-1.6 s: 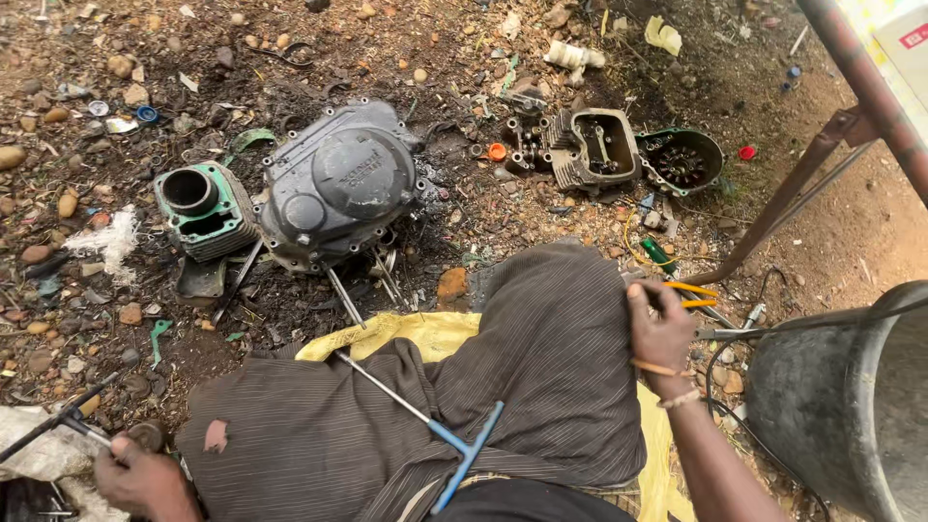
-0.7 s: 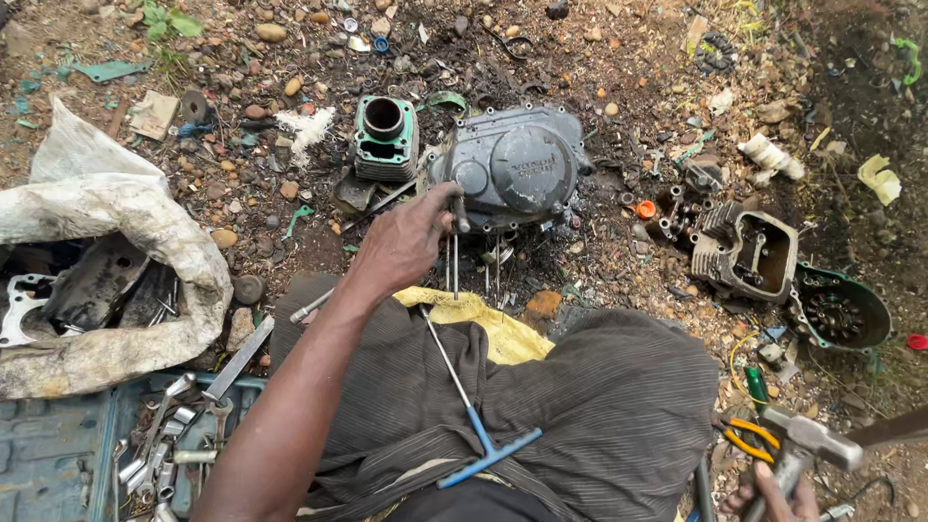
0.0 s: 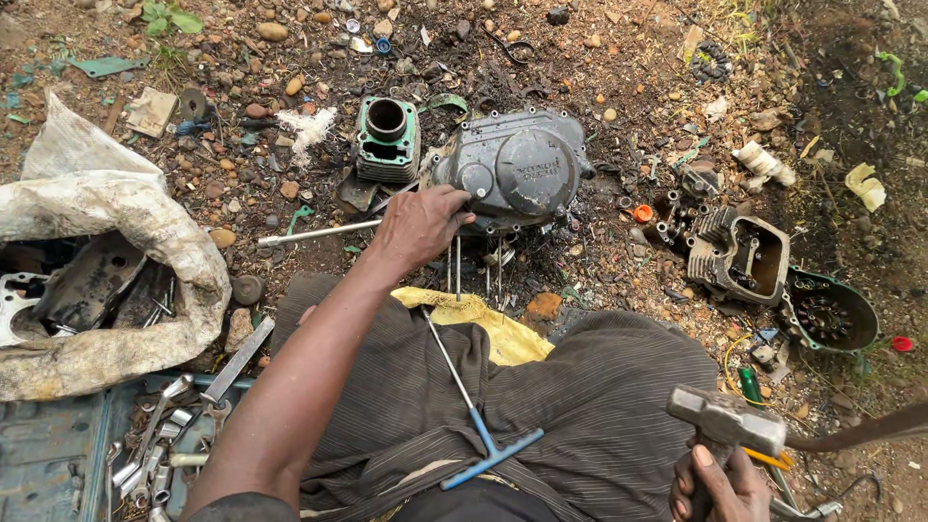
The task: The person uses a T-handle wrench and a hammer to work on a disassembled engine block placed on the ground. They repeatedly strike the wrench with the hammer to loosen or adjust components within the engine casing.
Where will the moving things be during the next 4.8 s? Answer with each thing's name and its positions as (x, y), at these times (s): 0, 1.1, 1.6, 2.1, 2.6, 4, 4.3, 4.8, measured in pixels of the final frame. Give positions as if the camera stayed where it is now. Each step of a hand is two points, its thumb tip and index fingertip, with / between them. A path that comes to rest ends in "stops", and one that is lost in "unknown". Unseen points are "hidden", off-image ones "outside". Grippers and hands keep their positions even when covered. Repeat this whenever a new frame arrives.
steel hammer: (716, 442) (561, 242) (627, 303) (550, 225) (572, 239) (555, 242) (638, 289) (541, 233)
right hand: (699, 449)/(692, 433) (546, 258)/(566, 264) (605, 305)/(606, 312) (536, 231)/(554, 238) (584, 244)/(599, 245) (580, 263)/(578, 261) (609, 299)/(608, 307) (528, 241)/(548, 258)

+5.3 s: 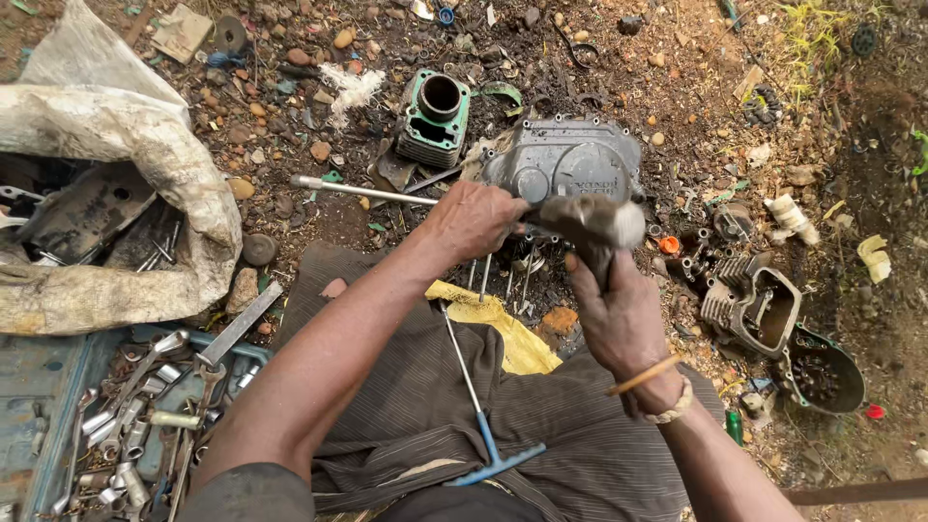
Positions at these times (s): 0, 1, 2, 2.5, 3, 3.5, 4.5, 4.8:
black-handled steel T-wrench: (406, 197) (410, 212) (410, 212) (409, 208) (412, 201) (290, 273) (242, 276) (242, 276)
steel hammer: (594, 252) (631, 272) (688, 311) (707, 288) (586, 248) (764, 408) outside outside
blue-handled T-wrench: (477, 409) (477, 409) (477, 409) (477, 409) (477, 409) (477, 409) (477, 413) (529, 377)
left hand: (516, 226)/(508, 220) (517, 224)/(507, 218) (520, 217)/(518, 209) (519, 221)/(512, 212) (515, 241)/(507, 233) (389, 238)/(385, 226) (283, 312)/(265, 283) (315, 308)/(308, 287)
right hand: (595, 262)/(604, 268) (590, 277)/(595, 298) (654, 309)/(652, 320) (667, 290)/(665, 298) (600, 282)/(613, 285) (733, 412)/(732, 424) (479, 476)/(478, 440) (556, 397)/(557, 379)

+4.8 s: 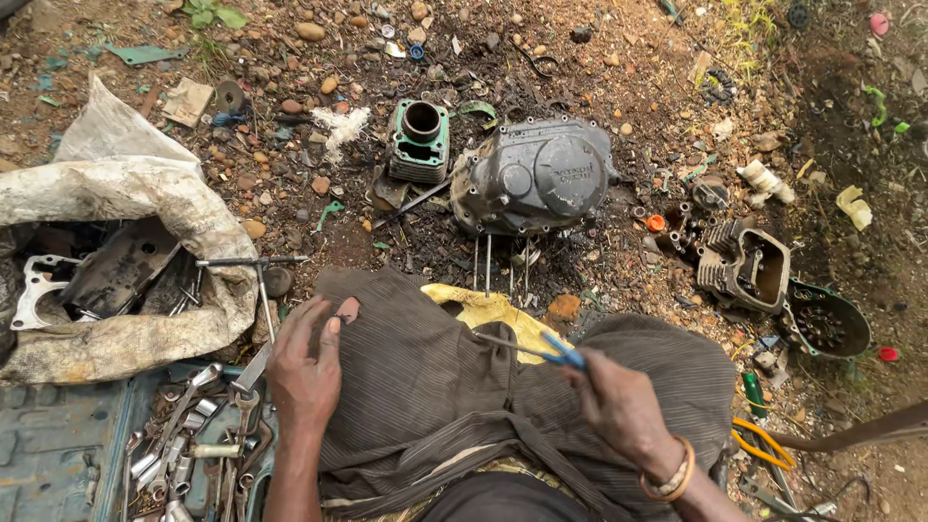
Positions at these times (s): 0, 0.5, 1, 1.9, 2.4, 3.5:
blue-handled T-wrench: (539, 354) (602, 225) (579, 206) (569, 166) (594, 169) (554, 193)
left hand: (335, 323)/(326, 306) (349, 329)/(342, 309) (402, 277)/(396, 258) (634, 160)/(572, 202) (617, 245)/(603, 243) (680, 233)/(666, 208)
right hand: (570, 374)/(569, 358) (658, 220)/(665, 227) (630, 186)/(638, 200) (619, 179)/(644, 176) (613, 217)/(639, 199) (661, 86)/(665, 120)

